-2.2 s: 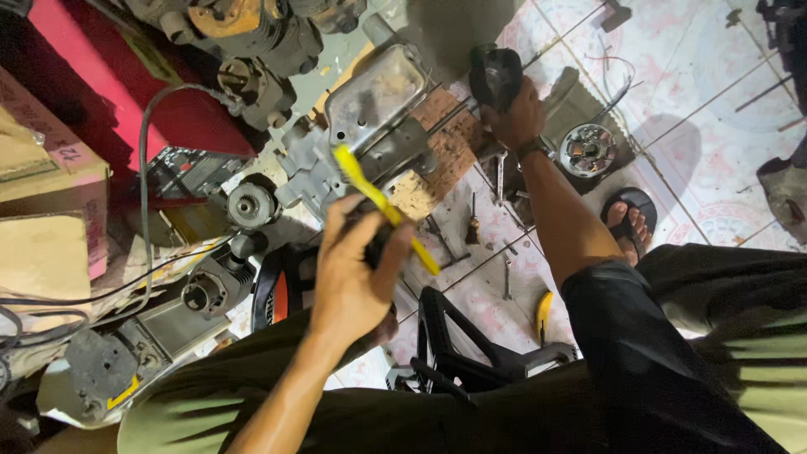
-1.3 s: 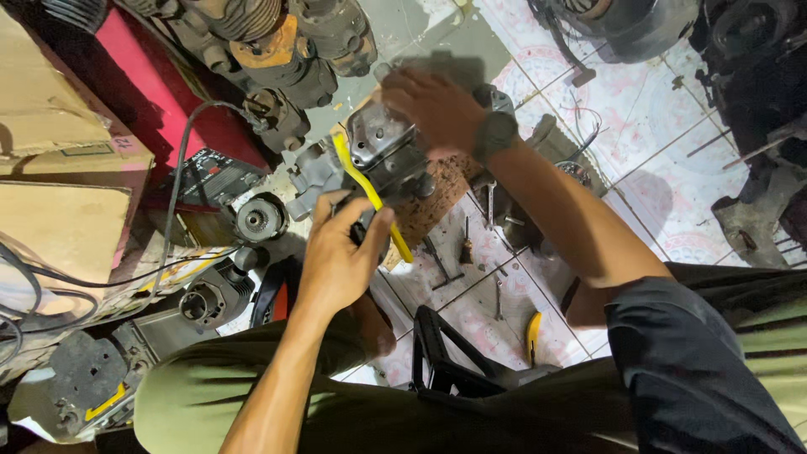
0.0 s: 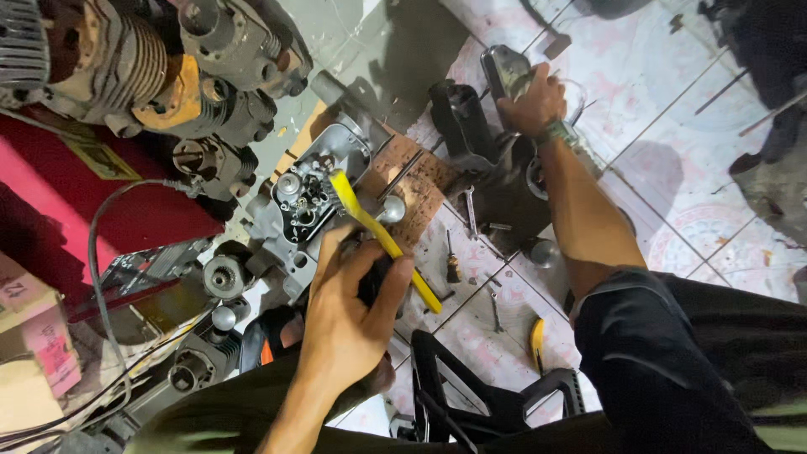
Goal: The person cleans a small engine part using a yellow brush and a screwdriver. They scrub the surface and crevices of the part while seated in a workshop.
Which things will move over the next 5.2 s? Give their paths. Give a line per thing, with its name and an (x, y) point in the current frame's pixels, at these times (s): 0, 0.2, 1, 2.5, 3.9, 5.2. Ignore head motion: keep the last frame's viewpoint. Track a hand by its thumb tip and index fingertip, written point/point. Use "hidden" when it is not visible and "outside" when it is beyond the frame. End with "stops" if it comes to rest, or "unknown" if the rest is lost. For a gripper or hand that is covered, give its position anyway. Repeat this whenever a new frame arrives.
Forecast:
yellow brush: (382, 237) (388, 229) (387, 230) (368, 259) (376, 276) (350, 270)
small dark engine part with spring: (372, 277) (382, 271) (382, 271) (364, 299) (368, 318) (346, 315)
black plastic cover: (460, 121) (460, 121) (460, 98) (441, 100) stops
silver metal cover: (507, 73) (507, 68) (498, 98) stops
metal piston: (543, 252) (543, 252) (543, 252) (543, 252) (527, 223) hidden
left hand: (402, 264)/(401, 257) (412, 256)/(412, 243) (413, 257)/(412, 250) (391, 285)/(391, 276) (397, 304)/(400, 286) (372, 297)/(372, 282)
right hand: (503, 101)/(533, 75) (502, 95)/(531, 71) (447, 134)/(474, 100) (442, 185)/(446, 183) (514, 236)/(533, 211) (442, 155)/(453, 136)

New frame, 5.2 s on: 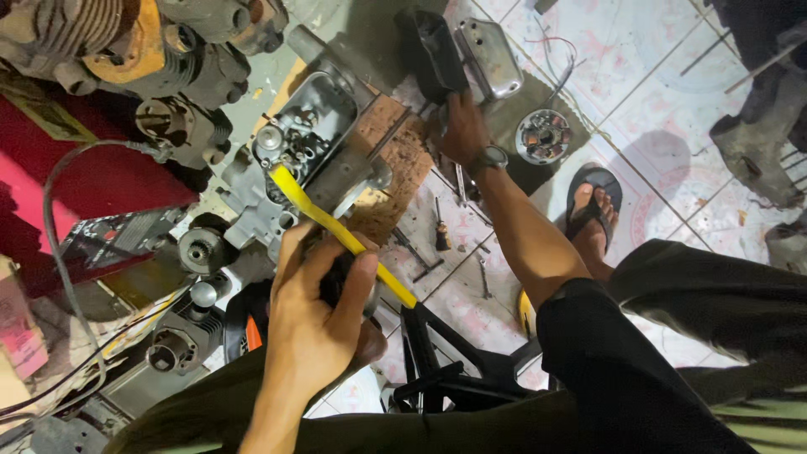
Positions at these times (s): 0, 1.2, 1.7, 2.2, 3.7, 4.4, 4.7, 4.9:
yellow brush: (340, 232) (358, 240) (352, 233) (381, 282) outside outside outside (517, 383)
small dark engine part with spring: (338, 280) (351, 285) (346, 279) (361, 295) (358, 325) (427, 283) (434, 271) (434, 269)
left hand: (365, 260)/(365, 246) (377, 265)/(379, 251) (373, 260)/(374, 243) (392, 280)/(390, 262) (393, 314)/(385, 293) (460, 290)/(445, 266) (458, 274)/(448, 259) (466, 276)/(449, 247)
right hand: (433, 121)/(445, 100) (421, 169)/(418, 139) (419, 181)/(412, 151) (507, 203)/(516, 197) (485, 226)/(493, 224) (454, 240)/(461, 221) (458, 248)/(476, 231) (473, 211)/(489, 198)

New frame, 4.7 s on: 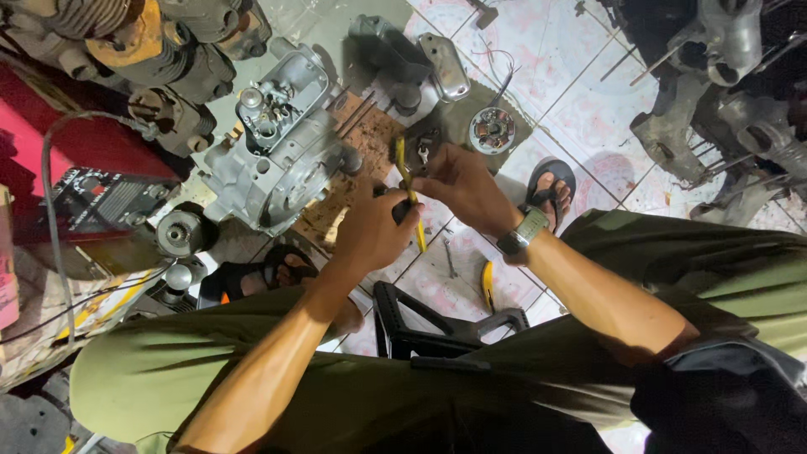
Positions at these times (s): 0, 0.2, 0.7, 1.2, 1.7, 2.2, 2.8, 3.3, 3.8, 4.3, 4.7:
yellow brush: (410, 192) (434, 171) (470, 178) (462, 183) stops
small dark engine part with spring: (398, 207) (398, 205) (391, 209) (393, 209) (406, 235) (412, 240) (419, 247) stops
dark threaded bolt: hidden hidden hidden hidden (460, 191) (442, 224) (443, 215) (438, 215) (445, 221) stops
left hand: (417, 203)/(410, 200) (424, 206)/(411, 189) (414, 218)/(376, 175) (421, 225)/(384, 153) (426, 254)/(410, 205) (432, 268)/(423, 207) (434, 273)/(425, 216) stops
right hand: (416, 180)/(431, 170) (430, 161)/(444, 155) (479, 183)/(483, 176) (464, 132)/(464, 121) (461, 197)/(455, 179) (457, 229)/(450, 215) (453, 222)/(448, 206) (449, 218)/(446, 205) (454, 208)/(463, 236) (450, 209)/(465, 252) (449, 204)/(460, 240)

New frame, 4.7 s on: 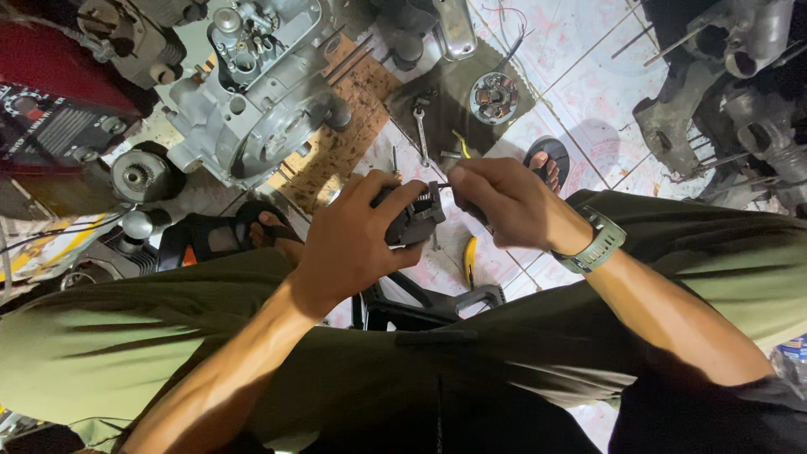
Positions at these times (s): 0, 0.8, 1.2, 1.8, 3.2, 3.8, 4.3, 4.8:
small dark engine part with spring: (415, 214) (384, 202) (389, 200) (388, 199) (397, 215) (402, 218) (419, 231) (399, 210)
small steel wrench: (435, 240) (436, 230) (437, 230) (445, 194) (456, 183) (456, 195) (483, 172) (460, 189)
dark threaded bolt: (445, 185) (411, 166) (419, 163) (418, 167) (423, 163) (414, 176) (453, 205) (435, 172)
left hand: (424, 237)/(425, 184) (398, 223)/(384, 171) (401, 218)/(390, 168) (398, 221)/(387, 165) (419, 238)/(411, 157) (418, 242)/(411, 164) (423, 256)/(423, 206) (412, 234)/(401, 178)
right hand: (453, 169)/(459, 210) (431, 229)/(448, 232) (432, 229)/(443, 235) (438, 190)/(430, 179) (461, 195)/(456, 198) (441, 206)/(438, 202) (498, 155)/(495, 118) (441, 205)/(456, 202)

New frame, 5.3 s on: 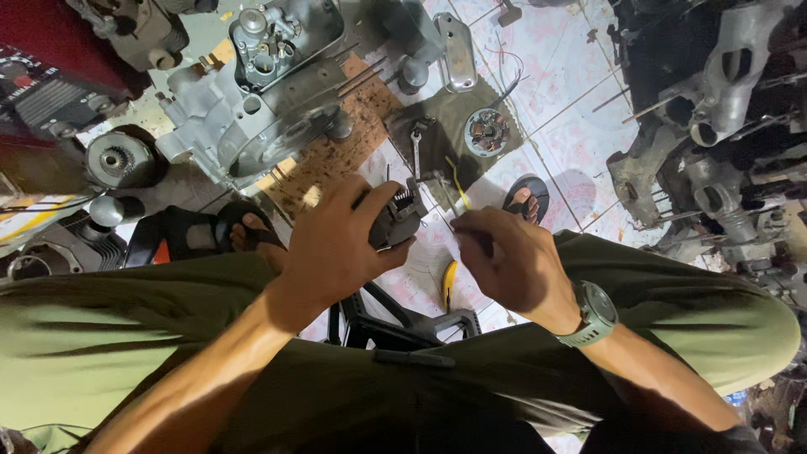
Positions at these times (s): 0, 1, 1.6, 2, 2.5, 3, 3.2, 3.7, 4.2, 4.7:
small dark engine part with spring: (396, 217) (426, 244) (395, 210) (413, 227) (411, 229) (412, 229) (415, 234) (424, 247) (398, 215) (400, 216)
small steel wrench: (444, 208) (496, 198) (447, 198) (475, 236) (470, 240) (484, 242) (495, 222) (502, 190) (466, 189) (456, 215)
dark threaded bolt: (427, 178) (468, 223) (424, 168) (443, 192) (440, 195) (444, 196) (448, 205) (468, 231) (430, 176) (430, 176)
left hand: (417, 236)/(399, 183) (429, 265)/(434, 218) (414, 227)/(395, 172) (429, 252)/(417, 196) (427, 254)/(414, 199) (425, 255)/(415, 201) (421, 258)/(418, 206) (421, 274)/(432, 226) (415, 238)/(401, 184) (417, 244)/(401, 187)
right hand: (460, 238)/(455, 222) (504, 170)/(500, 170) (457, 226)/(448, 219) (464, 227)/(454, 201) (454, 228)/(443, 206) (460, 230)/(454, 206) (466, 223)/(472, 195) (486, 186)/(500, 154) (478, 201)/(465, 184) (466, 239)/(462, 224)

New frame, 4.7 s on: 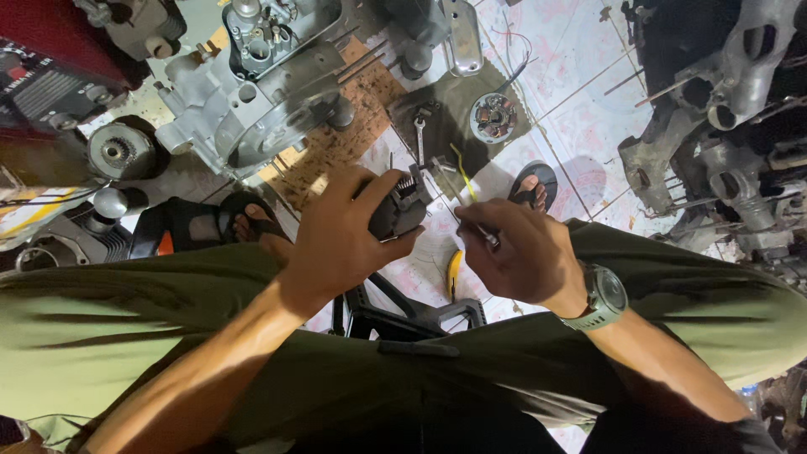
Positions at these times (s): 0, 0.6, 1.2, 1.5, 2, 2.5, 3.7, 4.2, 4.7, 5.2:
small dark engine part with spring: (400, 207) (411, 218) (424, 232) (426, 234) (421, 229) (394, 195) (414, 217) (391, 195) (403, 206) (427, 237)
small steel wrench: (456, 206) (484, 207) (510, 184) (506, 184) (497, 188) (472, 181) (490, 178) (452, 180) (474, 193) (523, 188)
dark threaded bolt: (430, 165) (445, 188) (470, 214) (474, 218) (467, 208) (429, 151) (457, 194) (422, 151) (439, 170) (473, 221)
left hand: (418, 235)/(401, 176) (420, 247)/(413, 193) (426, 261)/(431, 212) (429, 262)/(434, 214) (430, 256)/(430, 206) (413, 219)/(395, 162) (421, 240)/(428, 187) (411, 212)/(393, 152) (415, 225)/(408, 174) (429, 258)/(443, 213)
right hand: (468, 230)/(463, 215) (498, 217)/(488, 201) (520, 158)/(530, 149) (515, 156)/(518, 142) (504, 158)/(499, 156) (484, 202)/(479, 189) (499, 159)/(491, 186) (463, 217)/(455, 190) (485, 221)/(474, 197) (540, 159)/(533, 136)

